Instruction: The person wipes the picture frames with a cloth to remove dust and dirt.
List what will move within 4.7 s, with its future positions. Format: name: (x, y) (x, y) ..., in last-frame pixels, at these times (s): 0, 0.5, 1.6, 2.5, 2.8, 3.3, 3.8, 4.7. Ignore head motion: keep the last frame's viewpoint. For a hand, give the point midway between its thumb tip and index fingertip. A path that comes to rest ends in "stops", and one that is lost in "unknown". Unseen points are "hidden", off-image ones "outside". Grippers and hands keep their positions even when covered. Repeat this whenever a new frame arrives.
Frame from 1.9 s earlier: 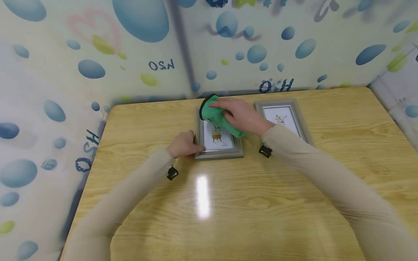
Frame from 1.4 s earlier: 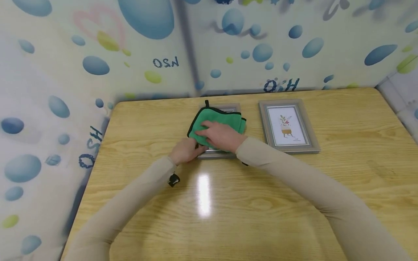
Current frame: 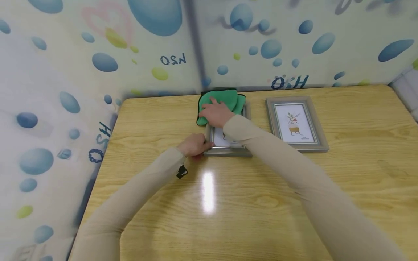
green cloth with black trim: (220, 106) (219, 116) (219, 113) (269, 109) (289, 103) (318, 88) (332, 87) (323, 90)
left hand: (205, 148) (206, 147) (207, 148) (207, 149) (206, 145) (243, 127) (284, 147) (284, 148)
right hand: (200, 119) (201, 132) (202, 128) (270, 88) (294, 79) (327, 60) (343, 59) (333, 64)

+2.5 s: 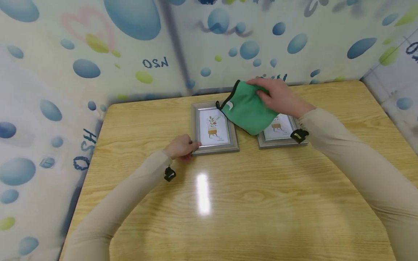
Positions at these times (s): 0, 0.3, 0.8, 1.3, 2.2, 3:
green cloth with black trim: (248, 107) (266, 100) (292, 86) (305, 84) (297, 88) (299, 85)
left hand: (192, 149) (191, 145) (226, 126) (267, 143) (266, 144) (251, 124)
right hand: (248, 87) (269, 78) (298, 59) (312, 58) (304, 62) (306, 60)

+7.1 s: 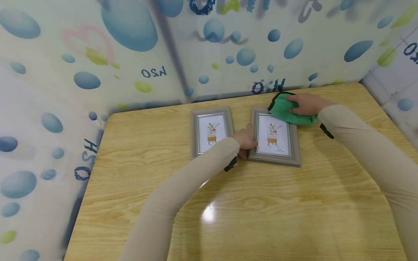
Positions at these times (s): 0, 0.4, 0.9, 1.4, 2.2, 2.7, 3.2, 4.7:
green cloth with black trim: (277, 108) (285, 109) (285, 109) (286, 109) (287, 109) (266, 108) (278, 108) (256, 116)
left hand: (250, 136) (250, 137) (253, 145) (255, 153) (255, 156) stops

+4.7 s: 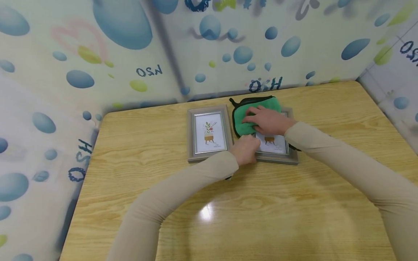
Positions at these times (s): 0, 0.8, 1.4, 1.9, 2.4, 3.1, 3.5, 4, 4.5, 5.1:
green cloth with black trim: (253, 115) (251, 111) (252, 107) (253, 117) (253, 110) (255, 122) (260, 101) (257, 127) (255, 133) (254, 144)
left hand: (250, 156) (253, 156) (252, 155) (252, 154) (248, 149) (242, 104) (234, 92) (229, 100) (253, 112) (251, 113)
right hand: (244, 124) (245, 118) (245, 115) (245, 127) (256, 108) (244, 134) (258, 93) (252, 124) (246, 141) (247, 154)

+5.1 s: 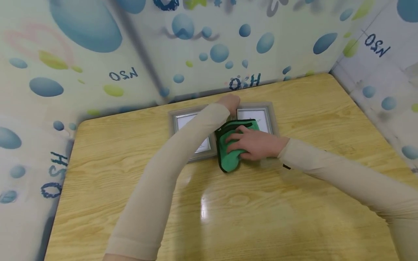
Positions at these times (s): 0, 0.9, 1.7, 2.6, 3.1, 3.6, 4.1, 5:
green cloth with black trim: (236, 142) (238, 150) (237, 149) (288, 86) (261, 115) (258, 110) (258, 120) (255, 117)
left hand: (231, 111) (234, 109) (235, 110) (230, 129) (230, 133) (231, 135) (230, 132) (230, 130)
right hand: (230, 153) (229, 164) (227, 161) (294, 68) (248, 117) (240, 113) (244, 135) (239, 131)

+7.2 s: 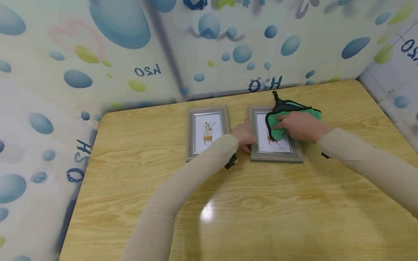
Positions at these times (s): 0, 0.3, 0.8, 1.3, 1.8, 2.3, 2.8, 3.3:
green cloth with black trim: (291, 120) (297, 143) (288, 112) (281, 131) (300, 133) (294, 116) (294, 121) (301, 145)
right hand: (277, 129) (281, 150) (273, 121) (266, 144) (284, 142) (283, 111) (286, 119) (288, 146)

